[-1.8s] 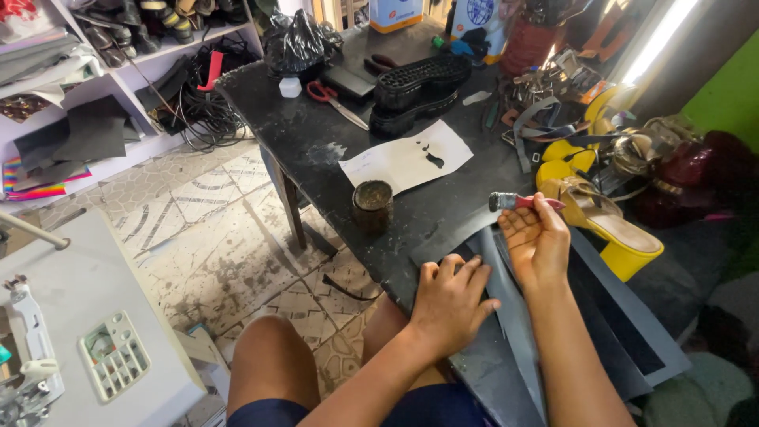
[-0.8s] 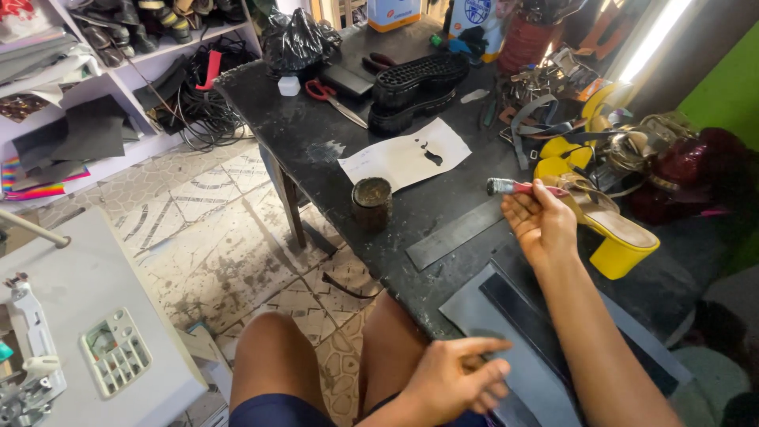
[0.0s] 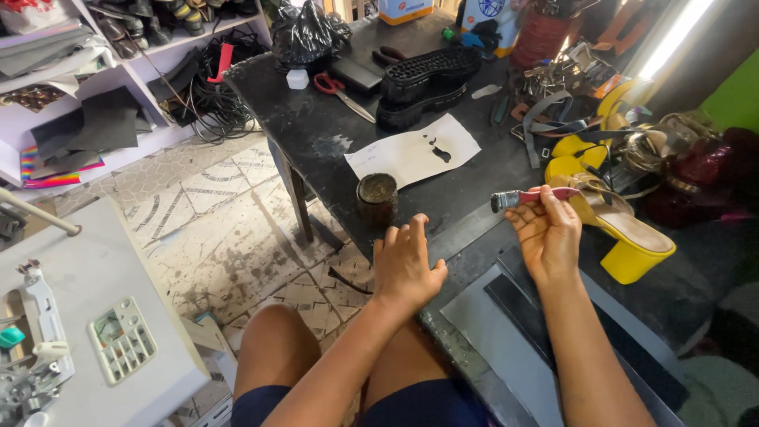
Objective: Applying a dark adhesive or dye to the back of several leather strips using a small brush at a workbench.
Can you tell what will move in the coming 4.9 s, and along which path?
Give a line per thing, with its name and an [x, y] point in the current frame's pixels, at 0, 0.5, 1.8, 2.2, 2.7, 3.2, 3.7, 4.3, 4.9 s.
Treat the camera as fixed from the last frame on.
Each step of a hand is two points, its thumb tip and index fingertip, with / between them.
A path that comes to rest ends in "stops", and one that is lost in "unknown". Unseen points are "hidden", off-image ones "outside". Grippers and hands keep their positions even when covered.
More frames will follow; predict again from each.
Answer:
small red-handled brush: [531, 196] [499, 206] [466, 211] [444, 223] [451, 207] [483, 176] [489, 171] [506, 159] [476, 164]
dark grey leather strip: [460, 231] [437, 239] [431, 247] [429, 240] [428, 235] [431, 231] [433, 234] [435, 225] [435, 228]
left hand: [440, 261]/[423, 221] [386, 276]/[377, 253] [399, 296]/[371, 257] [398, 291]/[375, 253] stops
right hand: [550, 189]/[538, 192] [513, 197]/[501, 203] [451, 218]/[456, 217] [439, 228]/[443, 223] [439, 219]/[446, 215] [470, 185]/[475, 185] [477, 180]/[483, 178] [494, 164]/[499, 166] [465, 172]/[468, 174]

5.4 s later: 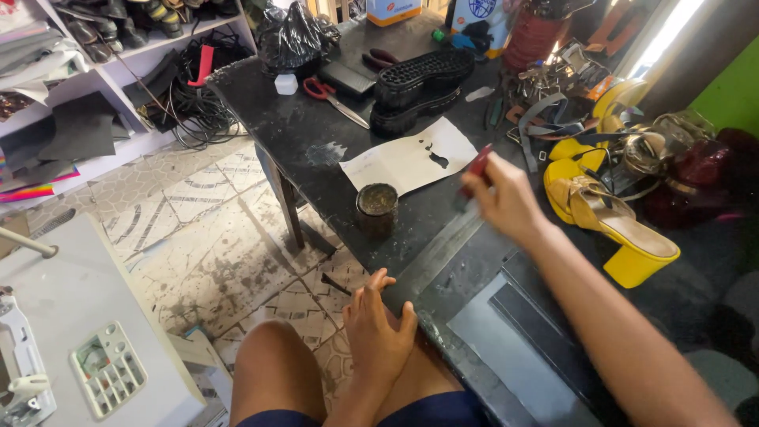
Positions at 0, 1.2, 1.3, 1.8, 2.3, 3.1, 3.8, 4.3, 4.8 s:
small red-handled brush: [476, 171] [520, 150] [528, 153] [510, 178] [546, 168] [599, 195] [723, 389] [675, 386] [662, 378]
grey leather sheet with black strips: [550, 339] [550, 339] [550, 339] [550, 339] [550, 339] [550, 339] [572, 364] [557, 357] [535, 342]
left hand: [409, 307]/[384, 270] [408, 308]/[387, 272] [409, 309]/[387, 272] [411, 308]/[384, 272] [411, 307]/[384, 272] [441, 356]/[436, 346] [518, 392]/[523, 371] [510, 373]/[507, 369] [473, 353]/[466, 339]
right hand: [465, 182]/[474, 179] [511, 145]/[522, 146] [523, 147]/[528, 148] [499, 183]/[506, 180] [543, 159]/[548, 163] [625, 197]/[624, 200] outside/[712, 376] [676, 381]/[690, 367] [652, 382]/[664, 393]

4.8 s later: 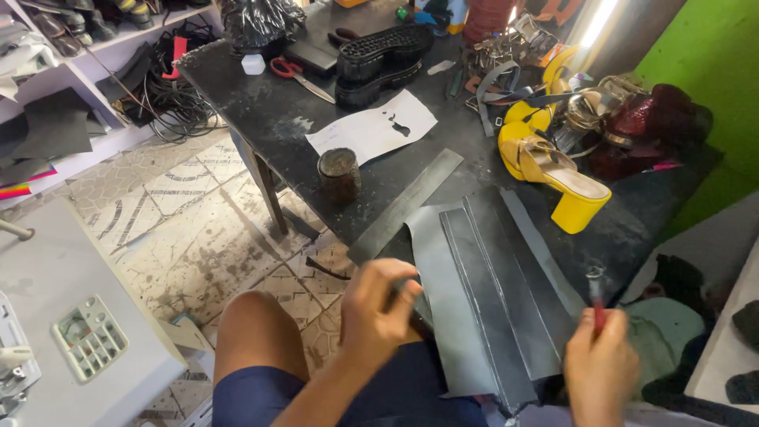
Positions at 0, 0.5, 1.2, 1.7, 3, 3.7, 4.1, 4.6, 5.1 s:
small red-handled brush: [598, 308] [638, 315] [751, 160] [741, 182] [538, 201] [381, 82] [352, 123] [333, 140] [333, 151]
grey leather sheet with black strips: [492, 291] [516, 279] [588, 191] [565, 195] stops
black leather strip with light grey back: hidden hidden [496, 260] [422, 269] [470, 283] stops
round crusty tin lid: [337, 163] [337, 163] [337, 163] [337, 163] [337, 163] [336, 159] [335, 144] [326, 139] [326, 139]
left hand: [418, 285]/[411, 273] [544, 417]/[563, 345] [486, 335]/[511, 313] [346, 275]/[368, 281] [353, 255]/[342, 259] [345, 156]/[336, 145] [330, 139]/[332, 150] [320, 131]/[330, 145] [318, 130]/[327, 144]
right hand: [589, 312]/[600, 322] [619, 314]/[624, 327] [713, 185]/[727, 188] [721, 188]/[710, 185] [526, 211]/[524, 214] [406, 54]/[399, 66] [363, 91]/[366, 99] [329, 146]/[339, 143] [331, 139]/[337, 135]

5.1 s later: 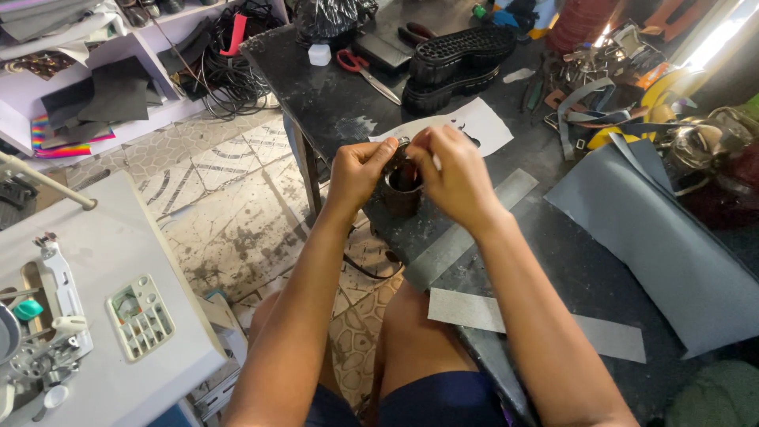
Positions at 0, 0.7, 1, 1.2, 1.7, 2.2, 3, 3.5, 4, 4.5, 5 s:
small red-handled brush: [412, 166] [429, 174] [450, 98] [487, 29] [610, 124] [610, 301] [516, 308] [568, 303] [523, 300] [515, 289] [494, 282]
black leather strip with light grey back: [534, 324] [534, 324] [534, 324] [534, 324] [534, 324] [534, 324] [583, 339] [574, 335] [581, 340] [578, 335] [574, 334]
round crusty tin lid: [398, 148] [397, 153] [392, 150] [395, 154] [400, 178] [408, 178] stops
left hand: [394, 139]/[399, 154] [394, 140]/[394, 163] [389, 142]/[393, 152] [391, 150]/[395, 151] [414, 189]/[391, 144] [451, 327]/[454, 344] [477, 355]/[478, 337] [472, 356]/[476, 338] [466, 356]/[474, 341] stops
right hand: [412, 154]/[419, 150] [440, 137]/[441, 158] [471, 93]/[461, 108] [521, 28]/[502, 42] [647, 121]/[627, 132] [640, 297]/[623, 308] [500, 310]/[512, 314] [545, 304]/[551, 309] [511, 302]/[518, 303] [492, 296]/[502, 301] [482, 290]/[493, 293]

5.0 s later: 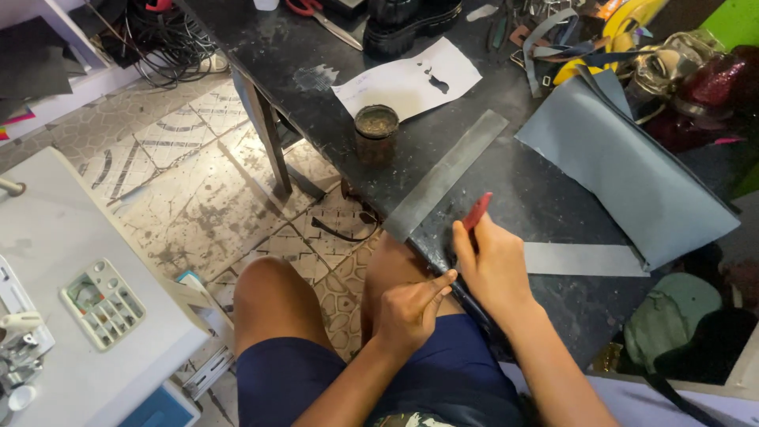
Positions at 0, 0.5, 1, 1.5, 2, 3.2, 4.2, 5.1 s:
small red-handled brush: [474, 216] [481, 216] [487, 225] [483, 245] [494, 253] [590, 247] [507, 226] [488, 235]
black leather strip with light grey back: [550, 259] [551, 259] [557, 276] [564, 281] [565, 283] [562, 285] [570, 271] [565, 277]
left hand: [448, 290]/[455, 273] [449, 291]/[455, 271] [461, 293]/[441, 278] [453, 287]/[442, 269] [442, 284]/[458, 275] [480, 312]/[456, 265] [466, 292]/[456, 265] [457, 279]/[443, 271]
right hand: [463, 225]/[474, 228] [466, 225]/[476, 227] [469, 241]/[472, 237] [472, 260]/[475, 256] [480, 268]/[480, 260] [592, 240]/[565, 246] [499, 226]/[502, 229] [475, 244]/[479, 241]

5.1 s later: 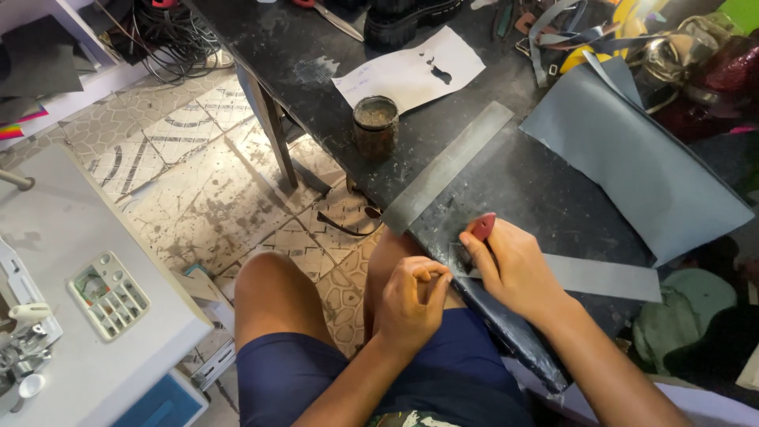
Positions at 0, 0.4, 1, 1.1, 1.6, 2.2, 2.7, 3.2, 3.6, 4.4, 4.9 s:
small red-handled brush: [480, 230] [497, 208] [496, 218] [489, 228] [486, 217] [477, 221] [502, 199] [527, 218] [520, 226] [506, 235] [552, 237]
black leather strip with light grey back: [559, 272] [571, 271] [574, 273] [572, 272] [570, 272] [574, 274] [565, 272] stops
left hand: [450, 274]/[435, 266] [493, 302]/[482, 295] [558, 338]/[545, 303] [557, 339]/[547, 304] [557, 337]/[543, 301] [555, 337]/[539, 308] [553, 335]/[541, 305] [554, 334]/[538, 299] [551, 336]/[536, 300] [550, 339]/[537, 307] [564, 357]/[539, 318]
right hand: [467, 238]/[471, 235] [483, 216]/[488, 217] [473, 234]/[485, 232] [471, 237]/[481, 235] [469, 234]/[478, 231] [462, 235]/[474, 233] [480, 224]/[485, 227] [501, 228]/[515, 230] [493, 235]/[510, 239] [488, 236]/[501, 240] [523, 240]/[531, 242]

